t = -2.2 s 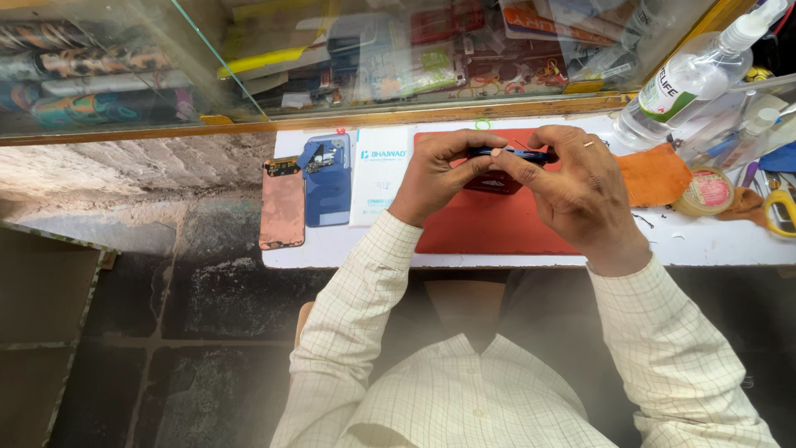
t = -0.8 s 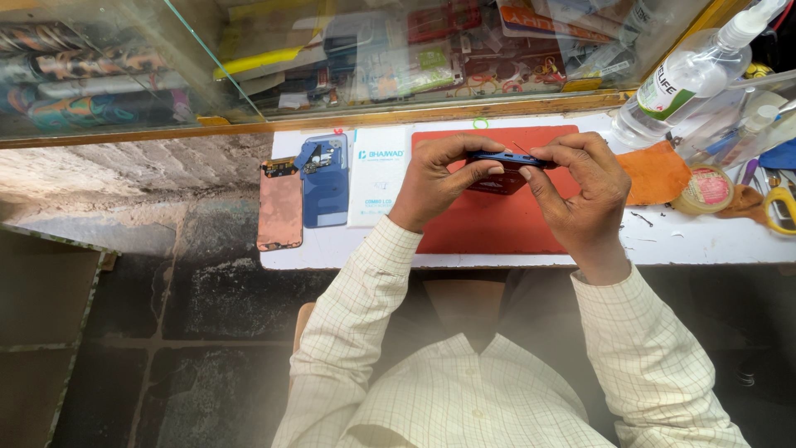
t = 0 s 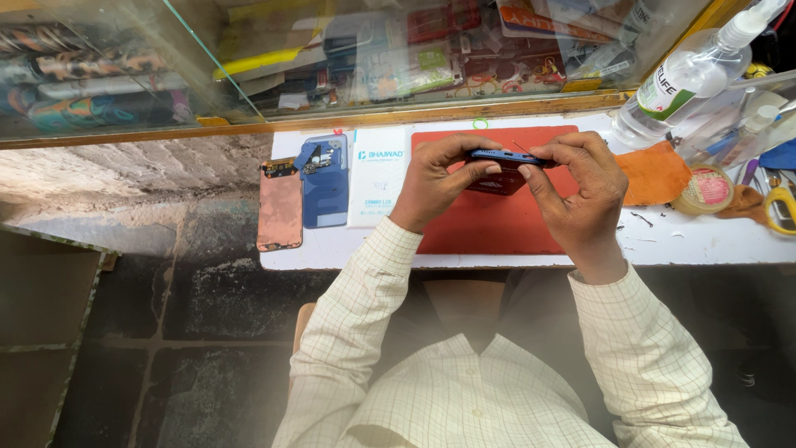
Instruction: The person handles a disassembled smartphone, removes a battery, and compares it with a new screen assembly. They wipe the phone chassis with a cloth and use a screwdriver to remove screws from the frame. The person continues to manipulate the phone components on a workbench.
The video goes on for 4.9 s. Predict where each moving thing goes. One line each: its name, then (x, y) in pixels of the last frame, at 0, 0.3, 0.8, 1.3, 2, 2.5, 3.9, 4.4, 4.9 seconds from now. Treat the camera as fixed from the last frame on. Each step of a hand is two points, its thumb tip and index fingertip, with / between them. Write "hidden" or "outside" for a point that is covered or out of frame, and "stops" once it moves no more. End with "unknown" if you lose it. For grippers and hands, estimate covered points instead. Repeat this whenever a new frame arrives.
blue phone chassis with exposed internals: (510, 158) (509, 149) (496, 140) (498, 148) (501, 147) (503, 147) (505, 158) stops
new screen assembly with pink backing: (500, 177) (501, 170) (495, 148) (497, 155) (500, 155) (502, 158) (505, 166) stops
left hand: (494, 168)/(497, 148) (496, 154)/(497, 137) (483, 113)/(481, 95) (492, 110)/(489, 90) (495, 113)/(493, 101) (498, 122)/(498, 105) (495, 170)/(498, 148) stops
right hand: (524, 166)/(537, 153) (525, 155)/(541, 141) (509, 154)/(513, 145) (512, 159)/(514, 149) (512, 162)/(519, 153) (513, 164)/(520, 154) (514, 173)/(525, 162) stops

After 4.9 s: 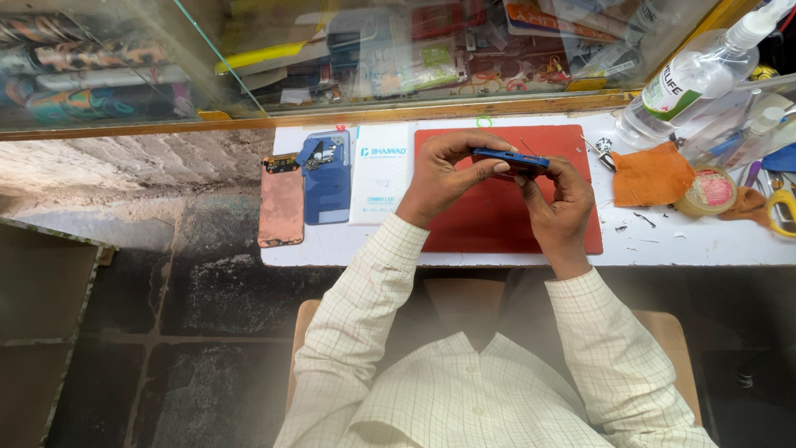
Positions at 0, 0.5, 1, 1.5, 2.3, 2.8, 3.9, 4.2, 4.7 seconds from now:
blue phone chassis with exposed internals: (511, 158) (510, 160) (501, 151) (502, 169) (499, 166) (503, 171) (505, 142) (515, 147) (507, 156)
left hand: (500, 169)/(504, 149) (503, 169)/(506, 150) (464, 146)/(463, 135) (455, 142)/(459, 129) (461, 139)/(466, 118) (468, 137)/(472, 117) (485, 144)/(485, 128) (490, 158)/(495, 139) (482, 161)/(489, 145)
right hand: (518, 176)/(529, 164) (517, 176)/(526, 166) (516, 169)/(526, 153) (514, 169)/(513, 156) (522, 162)/(519, 149) (527, 159)/(520, 155) (516, 165)/(521, 149) (533, 160)/(545, 138) (527, 168)/(540, 150)

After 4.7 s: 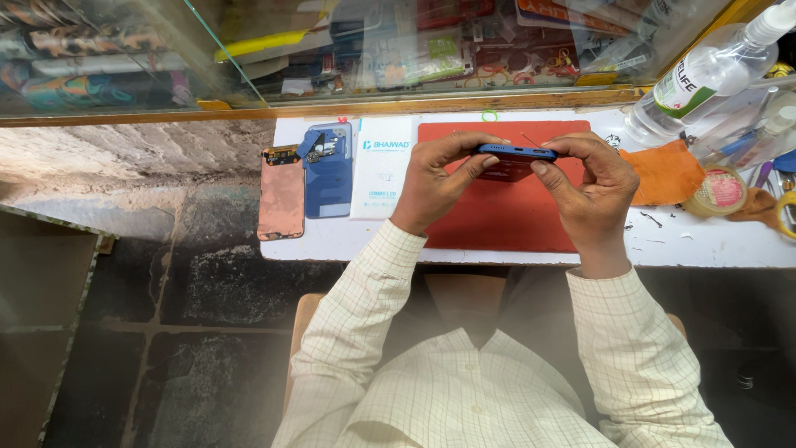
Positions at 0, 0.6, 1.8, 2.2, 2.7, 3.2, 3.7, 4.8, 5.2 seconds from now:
blue phone chassis with exposed internals: (516, 153) (510, 133) (513, 134) (513, 129) (507, 132) (498, 163) (516, 162) (506, 138) (468, 152)
new screen assembly with pink backing: (511, 165) (504, 152) (506, 153) (506, 149) (504, 149) (502, 173) (531, 169) (531, 170) (566, 149)
small black tape strip: hidden hidden hidden hidden hidden hidden hidden (496, 218) (537, 204)
left hand: (491, 158)/(499, 141) (483, 131)/(489, 113) (486, 132)/(491, 113) (489, 129)/(494, 111) (435, 116)/(462, 112) (500, 190)/(480, 193) (513, 191)/(495, 181) (507, 171)/(484, 150) (482, 193)/(432, 150)
right hand: (537, 165)/(550, 147) (530, 140)/(542, 126) (531, 140)/(542, 129) (526, 153)/(559, 115) (516, 159)/(523, 143) (511, 174)/(499, 165) (533, 183)/(516, 156) (547, 174)/(536, 158) (588, 156)/(577, 133)

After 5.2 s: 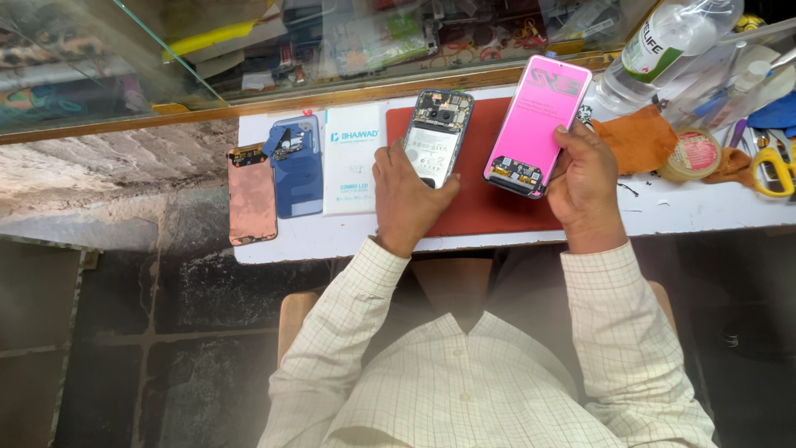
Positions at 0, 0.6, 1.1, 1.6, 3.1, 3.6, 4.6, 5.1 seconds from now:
blue phone chassis with exposed internals: (434, 141) (429, 152) stops
new screen assembly with pink backing: (537, 127) (527, 112) (520, 105) (516, 109) (475, 94) stops
small black tape strip: (512, 187) (514, 182) (513, 172) (513, 171) (511, 159) (512, 160) (519, 162) (513, 166)
left hand: (456, 180)/(400, 140) (454, 184)/(397, 151) (477, 172)/(470, 140) (491, 160)/(482, 130) (494, 145)/(486, 133) (500, 146)/(490, 130) (508, 149)/(495, 132) (503, 144)/(490, 127)
right hand: (560, 133)/(548, 109) (555, 112)/(538, 93) (548, 99)/(530, 86) (541, 102)/(528, 90) (523, 153)/(530, 148) (528, 148)/(531, 152) (527, 151)/(539, 154) (509, 175)/(517, 173)

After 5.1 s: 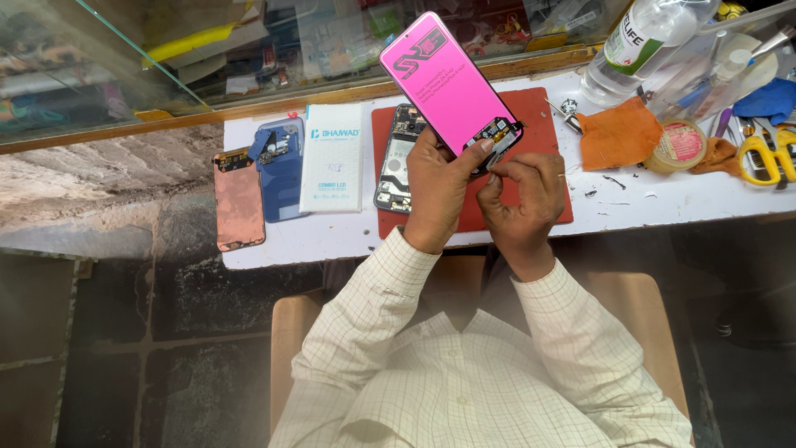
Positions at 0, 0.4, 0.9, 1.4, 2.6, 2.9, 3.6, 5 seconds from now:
new screen assembly with pink backing: (451, 92) (450, 92) (447, 91) (436, 99) (489, 119) (495, 133) (490, 133) (496, 124)
small black tape strip: (493, 163) (476, 175) (462, 196) (597, 197) (690, 196) stops
left hand: (485, 141)/(472, 125) (481, 139)/(468, 124) (479, 135)/(466, 121) (469, 146)/(458, 123) (481, 164)/(480, 145) (477, 165)/(481, 159) (478, 176)/(474, 148) (480, 187)/(474, 151)
right hand: (492, 172)/(499, 170) (471, 192)/(478, 190) (460, 211)/(469, 209) (611, 187)/(626, 179) (618, 158)/(594, 154) (518, 133)/(515, 139) (512, 131)/(513, 137) (510, 133)/(511, 130)

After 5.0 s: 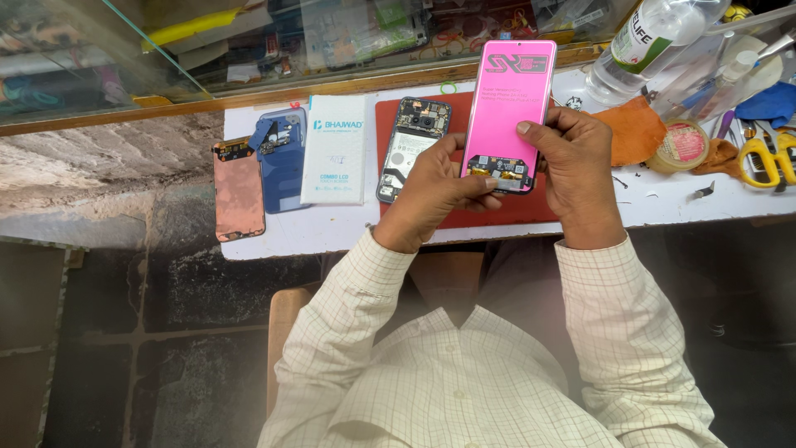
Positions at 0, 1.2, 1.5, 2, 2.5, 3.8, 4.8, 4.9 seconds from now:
left hand: (491, 179)/(484, 143) (476, 154)/(487, 168) (479, 153)/(487, 171) (477, 170)/(481, 169) (488, 179)/(483, 164) (488, 177)/(487, 158) (477, 174)/(486, 157) (482, 176)/(488, 158)

